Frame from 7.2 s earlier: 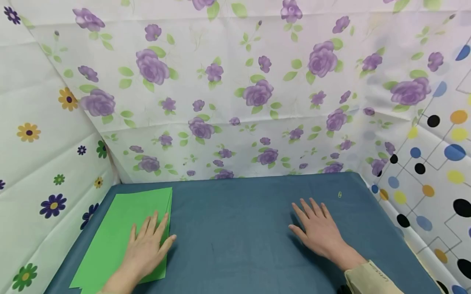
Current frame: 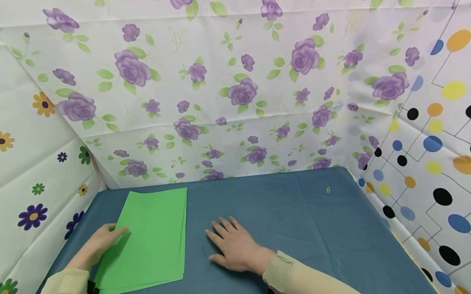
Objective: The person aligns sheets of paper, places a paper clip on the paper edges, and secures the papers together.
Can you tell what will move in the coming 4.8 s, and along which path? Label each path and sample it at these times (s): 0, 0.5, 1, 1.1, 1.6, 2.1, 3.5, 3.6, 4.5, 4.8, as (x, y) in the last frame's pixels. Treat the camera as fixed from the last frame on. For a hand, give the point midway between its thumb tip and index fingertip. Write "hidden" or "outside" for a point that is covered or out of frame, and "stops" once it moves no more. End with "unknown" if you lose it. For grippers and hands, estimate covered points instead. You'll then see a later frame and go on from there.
stack of green paper sheets: (150, 235) (167, 234) (187, 231) (192, 231) (217, 229) (230, 228) (250, 221) (250, 219) (241, 203) (238, 195)
left hand: (123, 224) (139, 220) (157, 217) (162, 217) (187, 214) (200, 214) (221, 217) (221, 216) (210, 202) (208, 195)

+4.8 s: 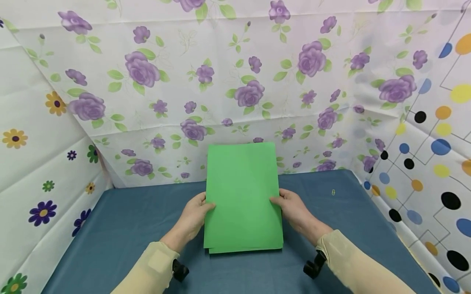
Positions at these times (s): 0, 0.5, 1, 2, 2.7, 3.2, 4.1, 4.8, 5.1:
stack of green paper sheets: (243, 196) (241, 186) (240, 178) (238, 176) (237, 179) (237, 180) (236, 182) stops
left hand: (213, 196) (211, 188) (210, 183) (208, 182) (207, 185) (208, 186) (208, 188) stops
right hand: (266, 192) (266, 183) (266, 178) (262, 178) (261, 181) (262, 182) (261, 184) stops

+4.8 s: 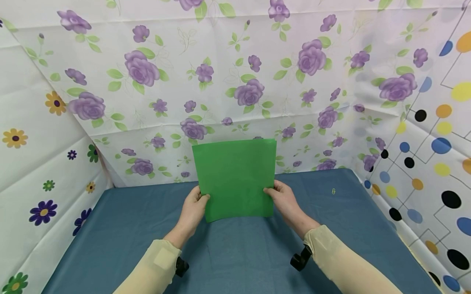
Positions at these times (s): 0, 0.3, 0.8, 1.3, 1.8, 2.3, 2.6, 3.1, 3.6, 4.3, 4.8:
left hand: (208, 189) (208, 189) (208, 192) (208, 190) (210, 191) (211, 191) (210, 187) (207, 172) (208, 166) (210, 170) (211, 175)
right hand: (260, 185) (260, 185) (259, 188) (258, 191) (258, 193) (257, 193) (257, 192) (258, 183) (260, 169) (261, 169) (258, 179)

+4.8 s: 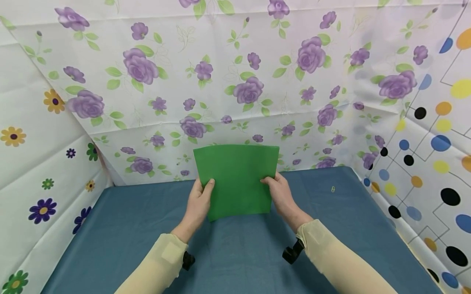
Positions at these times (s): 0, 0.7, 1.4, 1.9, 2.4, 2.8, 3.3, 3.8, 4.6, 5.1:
stack of green paper sheets: (238, 185) (239, 184) (240, 184) (239, 192) (241, 206) (241, 209) (242, 213) (243, 215) stops
left hand: (211, 173) (214, 176) (214, 178) (214, 183) (217, 194) (217, 198) (218, 201) (219, 205) stops
right hand: (258, 177) (257, 180) (258, 177) (259, 184) (258, 195) (258, 200) (258, 202) (260, 200) (262, 203) (262, 203)

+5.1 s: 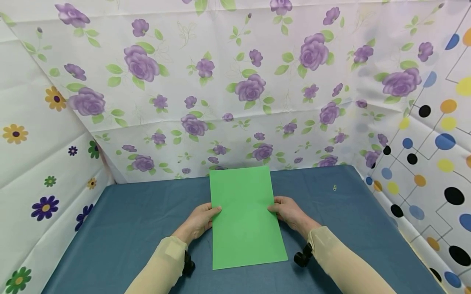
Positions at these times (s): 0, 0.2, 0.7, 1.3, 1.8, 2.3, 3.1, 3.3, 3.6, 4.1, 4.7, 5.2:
right hand: (263, 202) (263, 202) (269, 200) (304, 185) (327, 187) (328, 190) (324, 191) (321, 191) (312, 191) (298, 192) (286, 197) (281, 199)

